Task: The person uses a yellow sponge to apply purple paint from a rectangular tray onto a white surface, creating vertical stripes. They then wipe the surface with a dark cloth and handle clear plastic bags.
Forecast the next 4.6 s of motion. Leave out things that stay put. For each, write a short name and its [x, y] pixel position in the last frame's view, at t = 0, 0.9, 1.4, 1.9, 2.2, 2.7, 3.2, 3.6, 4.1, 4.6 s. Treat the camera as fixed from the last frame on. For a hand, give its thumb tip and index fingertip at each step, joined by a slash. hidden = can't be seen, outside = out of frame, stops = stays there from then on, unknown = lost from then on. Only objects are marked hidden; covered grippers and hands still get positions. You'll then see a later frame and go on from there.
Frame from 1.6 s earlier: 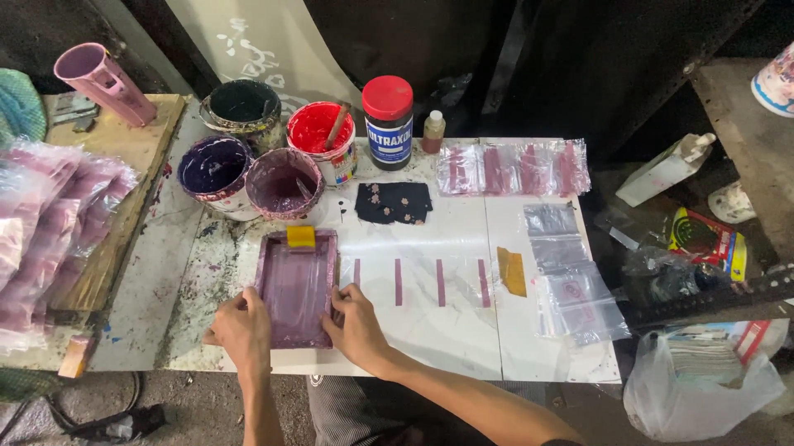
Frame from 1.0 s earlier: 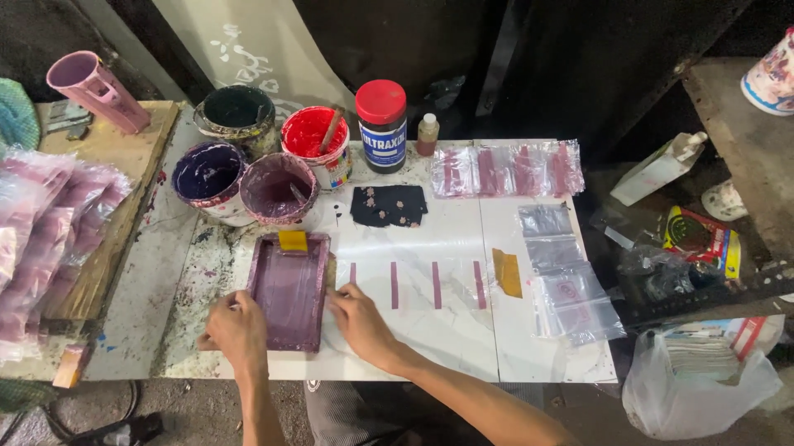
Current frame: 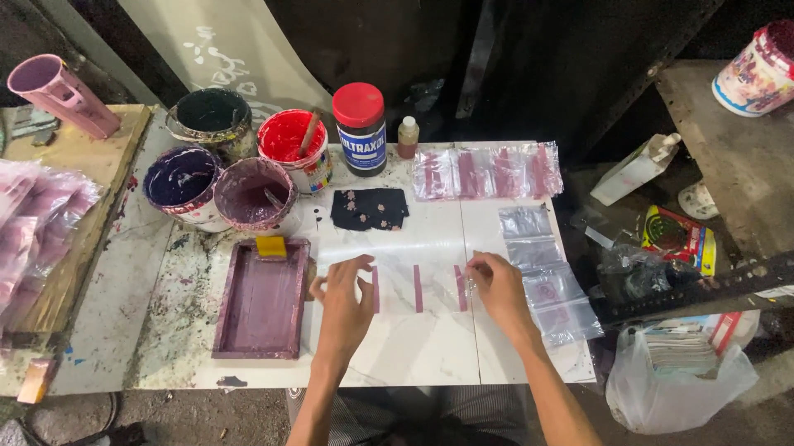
clear plastic strip with purple stripes: [399, 289] [425, 281] [427, 287] [445, 255] [479, 195] [493, 171] [494, 169] [490, 172] stops
left hand: [360, 283]/[374, 260] [347, 267]/[357, 244] [349, 286]/[344, 260] [360, 252]/[352, 231] [399, 189]/[389, 170] [420, 163]/[414, 147] [420, 164]/[409, 144] [421, 163]/[409, 145] [421, 161]/[411, 144] [392, 172]/[390, 160]
right hand: [468, 272]/[467, 268] [507, 263]/[516, 260] [502, 283]/[517, 278] [524, 254]/[536, 254] [555, 192]/[560, 192] [562, 162]/[568, 163] [565, 160]/[573, 159] [560, 163]/[570, 161] [562, 163]/[570, 162] [566, 148]/[569, 146]

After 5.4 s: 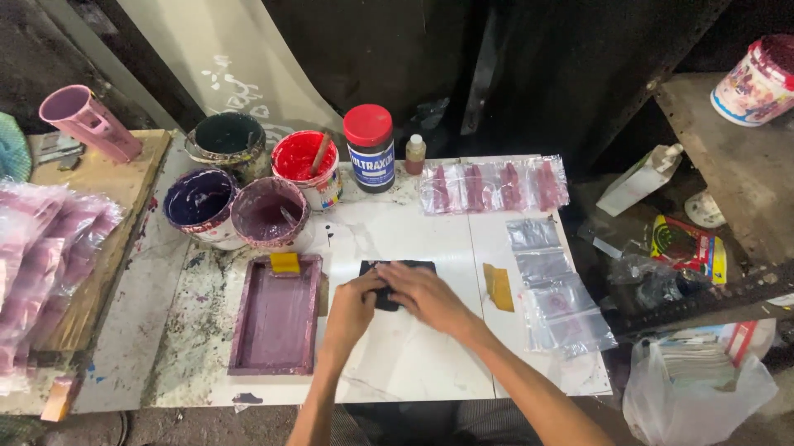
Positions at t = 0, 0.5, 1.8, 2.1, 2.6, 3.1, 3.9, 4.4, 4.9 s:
dark floral cloth: [397, 282] [406, 330] [361, 296] [411, 339] [435, 271] [465, 266] [413, 290] [463, 266] [426, 340]
left hand: [374, 291]/[390, 283] [344, 301]/[362, 301] [320, 357]/[324, 338] [321, 343]/[322, 340] [329, 337]/[328, 332] [361, 305]/[354, 285] [361, 307]/[350, 298] [348, 320]/[342, 315] [331, 330]/[324, 328]
right hand: [390, 296]/[377, 275] [387, 354]/[369, 330] [345, 316]/[327, 291] [394, 358]/[381, 325] [417, 275]/[413, 250] [444, 272]/[445, 246] [396, 298]/[395, 275] [443, 269]/[453, 244] [418, 353]/[404, 327]

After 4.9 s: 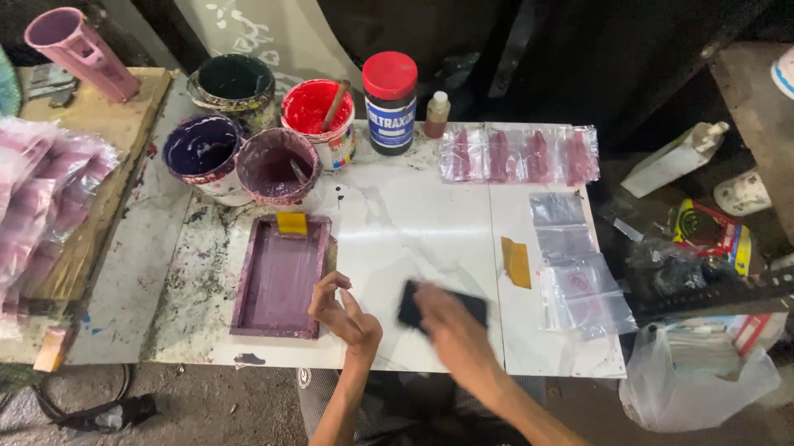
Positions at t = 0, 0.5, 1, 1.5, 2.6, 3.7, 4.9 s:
dark floral cloth: [442, 310] [458, 289] [488, 316] [476, 283] [360, 290] [365, 287] [377, 312]
left hand: [341, 294]/[334, 292] [397, 284]/[398, 267] [472, 327]/[503, 298] [465, 295]/[492, 267] [356, 300]/[345, 275] [296, 228]/[284, 208] [313, 227]/[292, 207]
right hand: [429, 322]/[416, 295] [436, 294]/[439, 264] [577, 272]/[556, 252] [563, 275]/[544, 258] [497, 288]/[480, 277] [349, 300]/[341, 280] [366, 338]/[339, 318]

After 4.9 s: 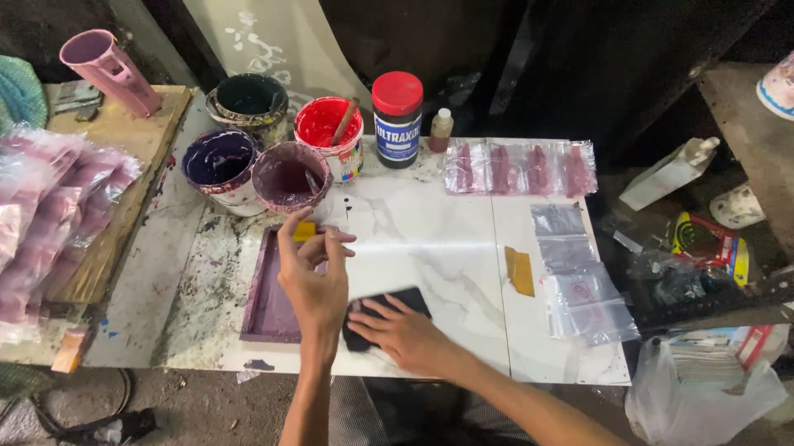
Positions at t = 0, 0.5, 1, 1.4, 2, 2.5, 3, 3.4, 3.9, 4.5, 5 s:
dark floral cloth: [386, 318] [429, 224] [397, 194] stops
left hand: [332, 229]/[313, 211] [380, 281]/[364, 251] [410, 281]/[405, 261] [414, 278]/[410, 261] [419, 280]/[413, 265] [418, 280]/[412, 266] [417, 280]/[412, 266] [418, 279]/[413, 265] [418, 280]/[412, 265] [459, 273]/[460, 253] [554, 231]/[558, 226]
right hand: [376, 344]/[349, 324] [412, 238]/[400, 215] [381, 206]/[369, 188] [415, 201]/[405, 179] [561, 242]/[559, 230] [564, 238]/[561, 234] [562, 226]/[560, 214] [555, 223]/[556, 218] [565, 224]/[560, 222] [561, 230]/[563, 228] [569, 231]/[570, 228]

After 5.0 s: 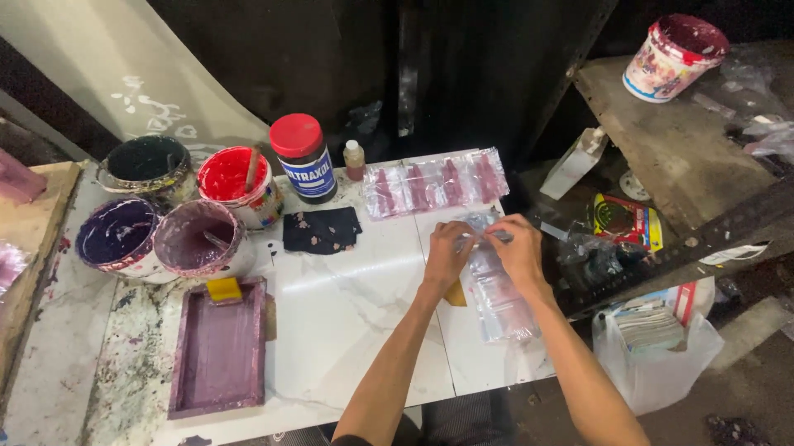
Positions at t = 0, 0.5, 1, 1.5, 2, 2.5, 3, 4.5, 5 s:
plain clear plastic strip: [496, 275] [501, 273] [501, 273] [501, 272] [503, 273] [505, 274] [503, 272] [452, 235] [405, 253]
left hand: [473, 239]/[476, 233] [476, 234]/[476, 231] [478, 232]/[470, 232] [476, 229]/[469, 231] [467, 228]/[461, 223] [488, 244]/[487, 237] [488, 221]/[489, 212] [427, 184]/[423, 177] [391, 203]/[388, 195]
right hand: [487, 236]/[486, 234] [497, 228]/[502, 208] [502, 225]/[507, 215] [509, 222]/[511, 211] [520, 224]/[515, 207] [509, 227]/[507, 209] [508, 287]/[509, 259] [526, 331]/[521, 319] [500, 291]/[500, 295]

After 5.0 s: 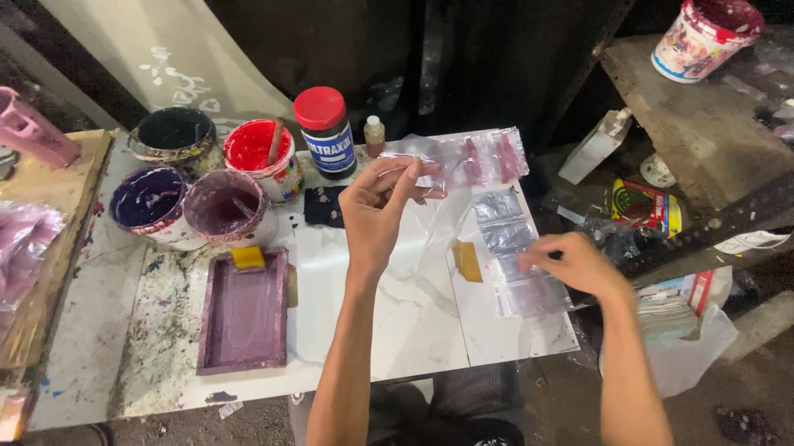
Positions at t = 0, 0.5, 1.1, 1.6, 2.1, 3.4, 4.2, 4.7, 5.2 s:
plain clear plastic strip: [439, 213] [369, 235] [382, 280] [373, 278] stops
left hand: [426, 165]/[423, 158] [318, 191]/[314, 183] [309, 292]/[310, 290] [312, 306]/[307, 300] [306, 309]/[304, 302] [306, 313]/[303, 305] [306, 312]/[296, 302] stops
right hand: [521, 265]/[520, 270] [426, 257]/[428, 229] [435, 271]/[438, 263] [438, 272]/[436, 257] [439, 273]/[434, 261] stops

